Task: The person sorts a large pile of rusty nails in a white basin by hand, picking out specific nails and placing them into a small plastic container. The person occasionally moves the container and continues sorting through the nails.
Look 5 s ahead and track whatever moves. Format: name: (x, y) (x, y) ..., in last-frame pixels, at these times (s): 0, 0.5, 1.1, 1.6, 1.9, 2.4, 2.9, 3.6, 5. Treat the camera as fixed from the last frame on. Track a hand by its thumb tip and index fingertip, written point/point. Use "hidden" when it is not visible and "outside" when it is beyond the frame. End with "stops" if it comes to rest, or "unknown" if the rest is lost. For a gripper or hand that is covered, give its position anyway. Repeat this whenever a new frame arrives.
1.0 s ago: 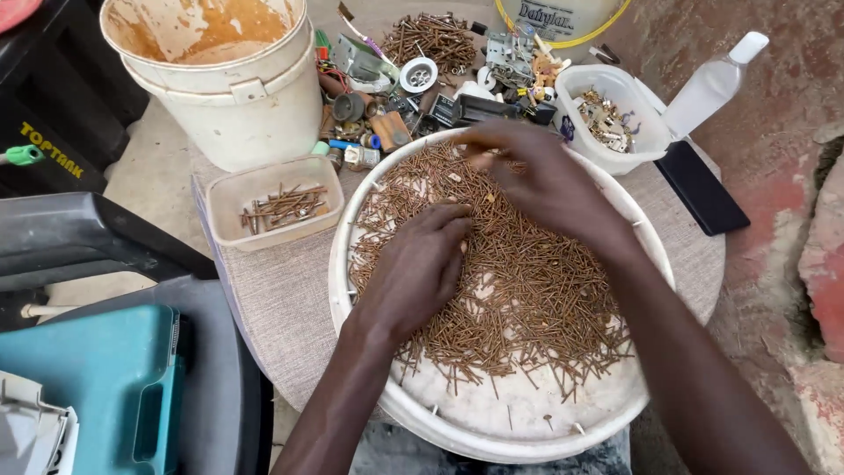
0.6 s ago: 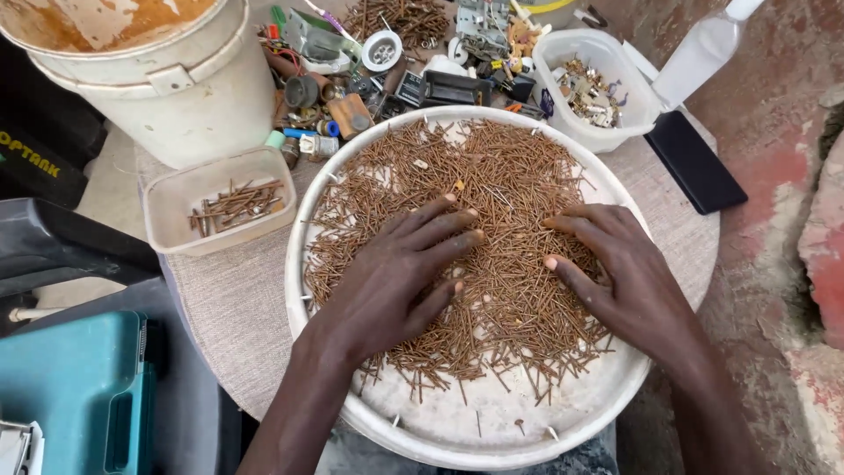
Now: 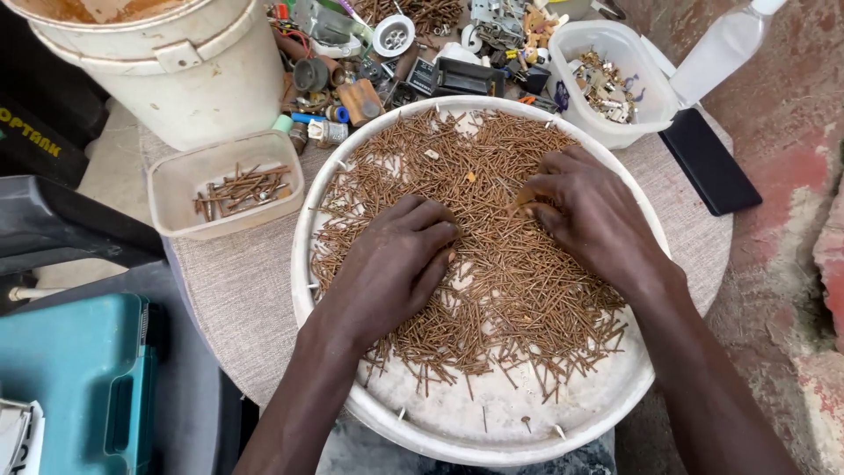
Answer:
left hand: (452, 247)/(458, 247) (488, 250)/(502, 222) (466, 228)/(457, 264) (450, 220)/(435, 255) (444, 220)/(432, 255) (447, 218)/(434, 256) (475, 233)/(482, 228) (466, 227)/(481, 223) (459, 230)/(472, 227)
right hand: (534, 215)/(520, 204) (509, 236)/(511, 223) (536, 272)/(528, 237) (532, 282)/(523, 259) (538, 267)/(515, 244) (516, 278)/(508, 250) (516, 234)/(509, 226) (484, 228)/(477, 219) (527, 276)/(514, 272)

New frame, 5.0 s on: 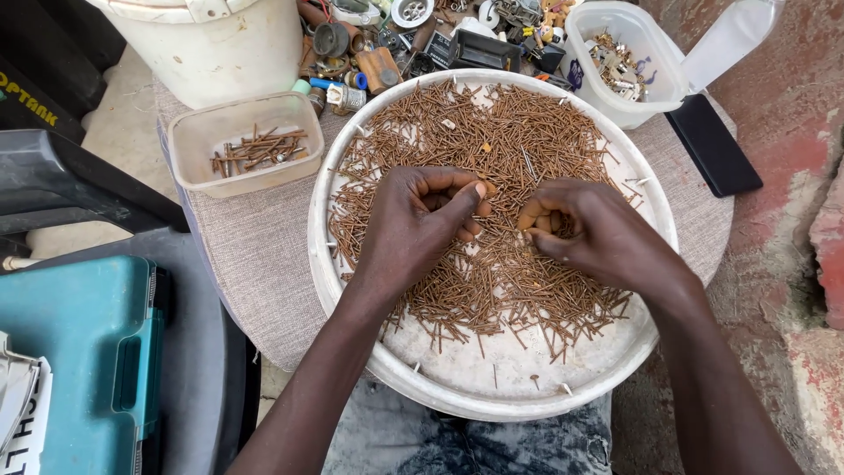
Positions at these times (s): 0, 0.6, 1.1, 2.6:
small brass-colored metal piece: (526, 236) (520, 195) (507, 194) (435, 238)
left hand: (483, 191)/(495, 190) (490, 189)/(508, 193) (505, 193)/(522, 204) (401, 166)/(449, 162)
right hand: (542, 244)/(529, 240) (525, 207)/(522, 190) (512, 199)/(508, 188) (513, 254)/(508, 246)

